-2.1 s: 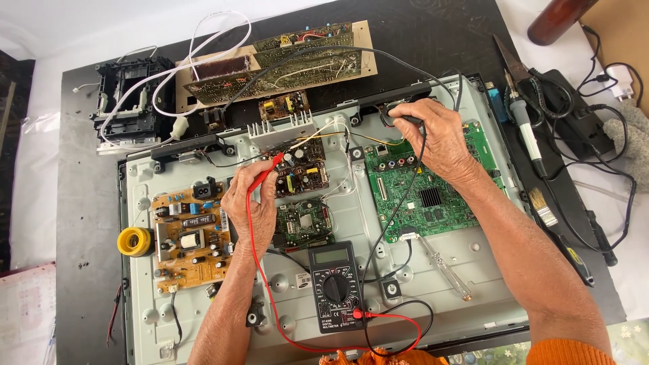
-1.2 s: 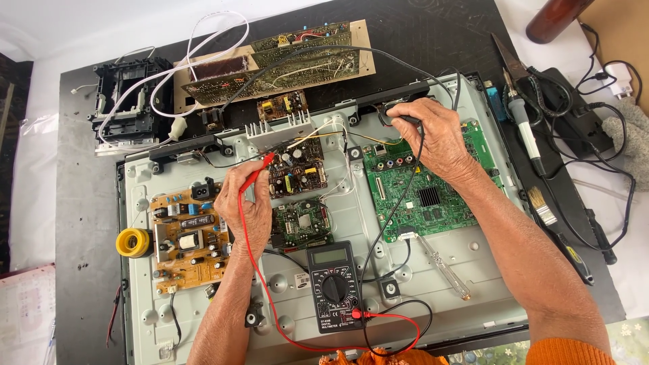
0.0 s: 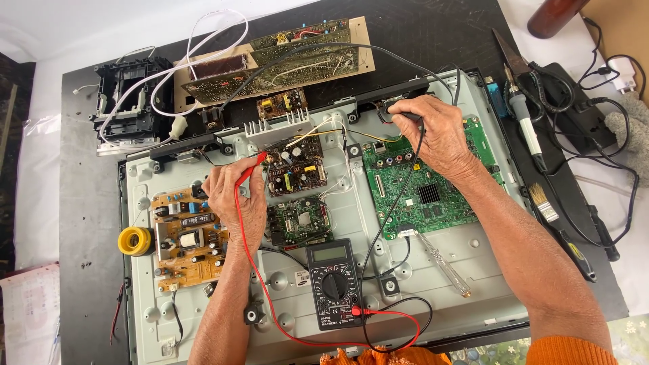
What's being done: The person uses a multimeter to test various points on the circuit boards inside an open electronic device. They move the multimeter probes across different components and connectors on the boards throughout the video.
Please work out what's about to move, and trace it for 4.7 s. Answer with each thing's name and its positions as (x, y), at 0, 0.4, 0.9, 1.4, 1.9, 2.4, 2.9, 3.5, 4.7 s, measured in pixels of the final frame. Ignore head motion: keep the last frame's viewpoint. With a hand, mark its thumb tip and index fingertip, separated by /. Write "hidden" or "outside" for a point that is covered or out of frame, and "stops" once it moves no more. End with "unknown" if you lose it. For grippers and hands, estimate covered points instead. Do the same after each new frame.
left hand: (257, 165)/(257, 164) (260, 163)/(261, 159) (260, 165)/(261, 163) (254, 167)/(255, 167) (250, 167)/(254, 169) (254, 167)/(256, 170) (254, 169)/(257, 176) (257, 172)/(258, 180) (257, 167)/(258, 168)

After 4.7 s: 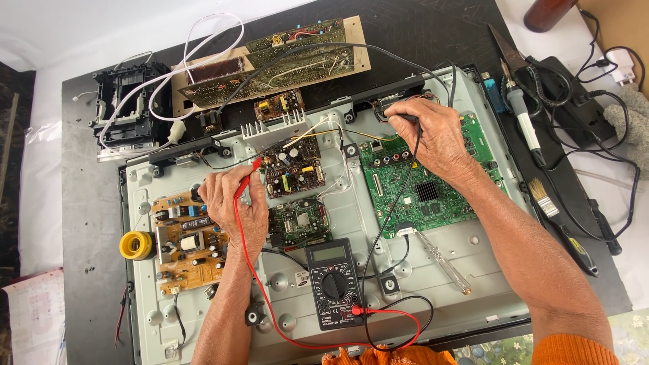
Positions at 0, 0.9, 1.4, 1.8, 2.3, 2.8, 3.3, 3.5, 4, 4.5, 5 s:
black multimeter probe: (402, 115) (401, 115) (401, 116) (400, 116) (407, 109) (407, 110) (409, 114) (418, 117) (422, 112) (419, 109) (418, 102)
left hand: (253, 170)/(254, 170) (244, 169)/(244, 169) (255, 168)/(255, 167) (256, 168)/(256, 166) (246, 169)/(247, 169) (260, 171)/(262, 171) (265, 170)/(265, 168) (267, 171)/(267, 168) (263, 170)/(264, 169) (262, 170)/(262, 169) (258, 168)/(259, 168)
right hand: (391, 115)/(386, 112) (390, 115)/(385, 113) (390, 116)/(385, 114) (390, 115)/(385, 113) (397, 111)/(391, 109) (395, 108)/(390, 106) (398, 113)/(390, 113) (405, 115)/(398, 112) (409, 110)/(403, 107) (407, 112)/(405, 102) (409, 105)/(404, 96)

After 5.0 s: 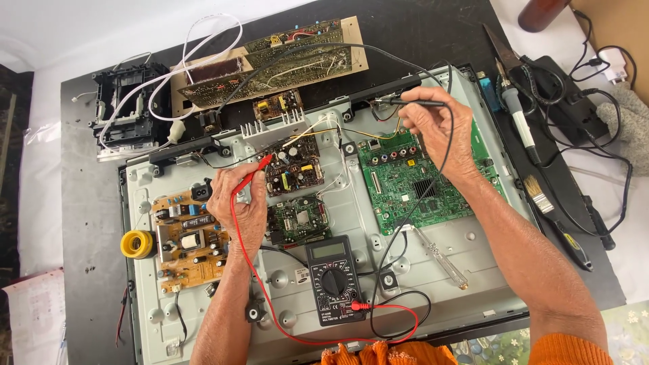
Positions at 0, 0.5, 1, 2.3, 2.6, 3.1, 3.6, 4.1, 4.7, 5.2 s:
black multimeter probe: (417, 101) (414, 103) (416, 101) (407, 105) (402, 107) stops
left hand: (259, 167)/(260, 166) (254, 167)/(254, 165) (245, 168)/(245, 167) (252, 165)/(252, 159) (247, 165)/(247, 159) (246, 167)/(248, 165) (245, 169)/(250, 168) (247, 166)/(250, 165) (256, 168)/(258, 166) (261, 167)/(261, 166)
right hand: (407, 104)/(403, 95) (406, 103)/(404, 100) (416, 96)/(406, 96) (402, 106)/(399, 102) (394, 108)/(390, 103) stops

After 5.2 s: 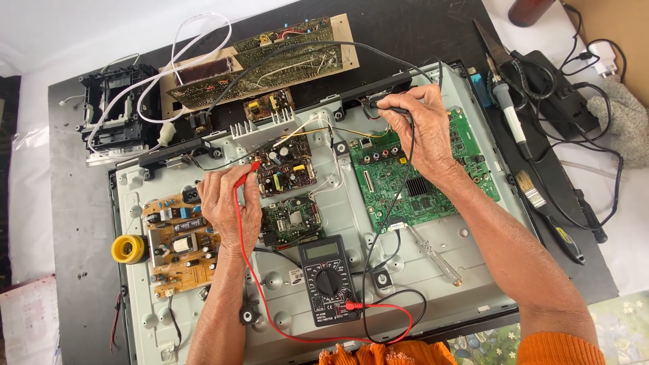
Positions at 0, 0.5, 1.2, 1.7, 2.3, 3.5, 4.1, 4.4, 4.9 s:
red multimeter probe: (247, 172) (248, 173) (250, 171) (250, 171) (242, 170) (233, 172) stops
left hand: (251, 169)/(251, 168) (253, 169)/(252, 167) (254, 169)/(253, 166) (253, 168)/(252, 165) (246, 169)/(245, 165) (232, 168)/(236, 168) stops

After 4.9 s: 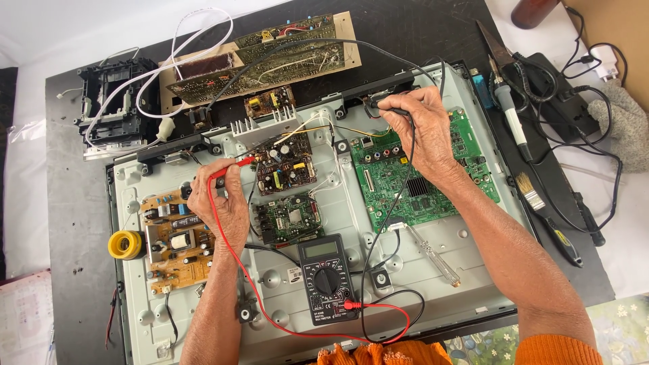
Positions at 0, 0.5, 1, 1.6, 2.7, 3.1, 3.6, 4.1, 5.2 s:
black multimeter probe: (392, 108) (395, 107) (394, 105) (391, 108) (393, 108) (426, 92) (459, 74) (476, 77) (459, 97)
right hand: (383, 108)/(380, 100) (386, 107)/(381, 101) (384, 106)/(381, 99) (383, 108)/(379, 101) (385, 110)/(381, 104) (416, 87)/(413, 87) (469, 69)/(464, 69) (485, 67)/(478, 71) (454, 78)/(452, 94)

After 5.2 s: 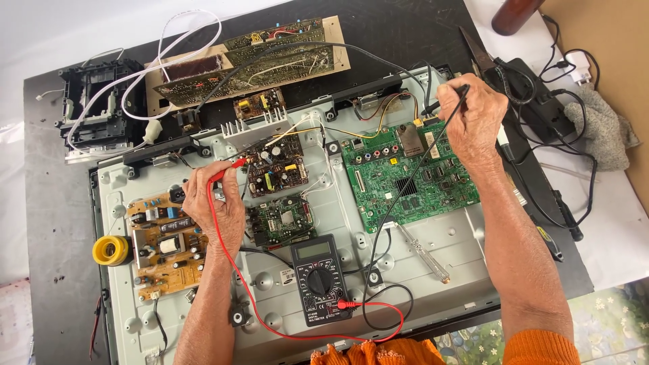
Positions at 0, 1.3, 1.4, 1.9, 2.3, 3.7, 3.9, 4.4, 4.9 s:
red multimeter probe: (228, 169) (228, 169) (227, 169) (227, 170) (227, 171) (140, 185) (134, 196) (150, 169) (149, 168)
left hand: (230, 165)/(230, 165) (231, 167)/(231, 167) (229, 166)/(230, 167) (230, 168)/(231, 167) (230, 168)/(230, 166) (133, 183)/(139, 180) (132, 192)/(135, 190) (154, 165)/(156, 164) (151, 164)/(152, 165)

